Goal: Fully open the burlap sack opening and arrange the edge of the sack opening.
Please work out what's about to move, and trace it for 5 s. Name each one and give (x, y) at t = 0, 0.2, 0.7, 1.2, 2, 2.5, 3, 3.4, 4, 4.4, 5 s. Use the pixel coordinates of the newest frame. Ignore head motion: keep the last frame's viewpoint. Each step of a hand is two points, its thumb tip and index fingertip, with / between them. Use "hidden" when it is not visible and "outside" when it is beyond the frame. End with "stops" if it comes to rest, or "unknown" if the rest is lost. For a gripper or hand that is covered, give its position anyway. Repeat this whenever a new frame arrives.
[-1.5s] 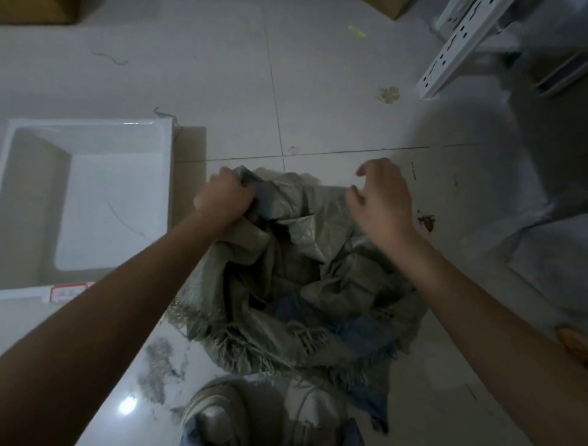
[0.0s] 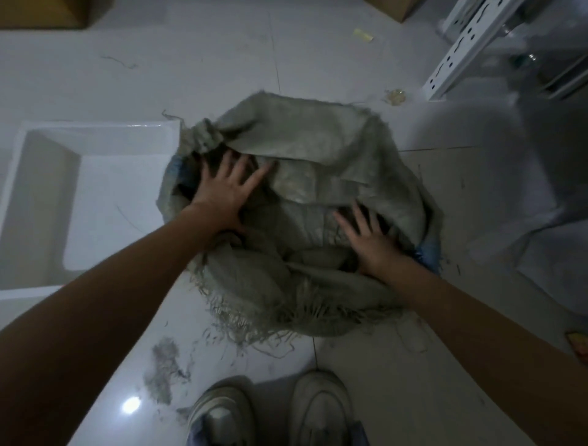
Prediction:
gray-green woven sack with frayed edge: (299, 219) (301, 220) (300, 225) (311, 236) (298, 262) (301, 248) (304, 206) (300, 214) (296, 241) (306, 237) (300, 233)
left hand: (251, 234)/(265, 157) (233, 220)/(238, 161) (268, 187)/(259, 106) (241, 137)/(240, 144) (279, 234)/(284, 179) (272, 170)/(252, 163) (265, 143)/(254, 123) (291, 214)/(275, 212) (243, 285)/(241, 255) (283, 261)/(289, 230) (267, 230)/(263, 166)
right hand: (332, 267)/(339, 208) (359, 226)/(360, 207) (307, 193)/(322, 118) (333, 165)/(334, 165) (314, 253)/(311, 194) (336, 183)/(341, 182) (333, 134)/(330, 117) (311, 234)/(317, 254) (323, 236)/(348, 208) (319, 210)/(335, 199) (343, 316)/(324, 249)

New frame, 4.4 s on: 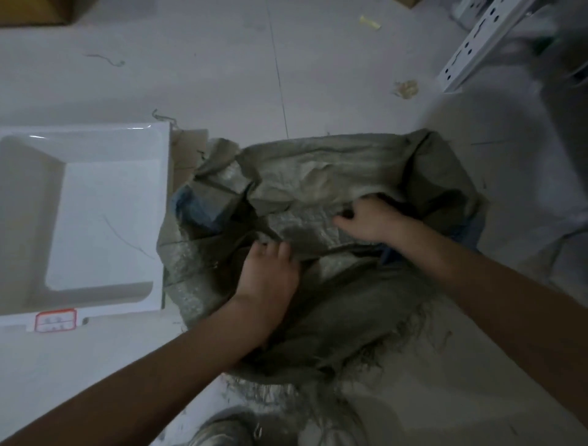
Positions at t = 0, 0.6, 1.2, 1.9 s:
left hand: (287, 278)/(294, 242) (269, 241)/(263, 170) (303, 283)/(281, 214) (296, 246)/(288, 194)
right hand: (326, 218)/(344, 205) (355, 336)/(332, 261) (309, 268)/(301, 196) (308, 265)/(324, 207)

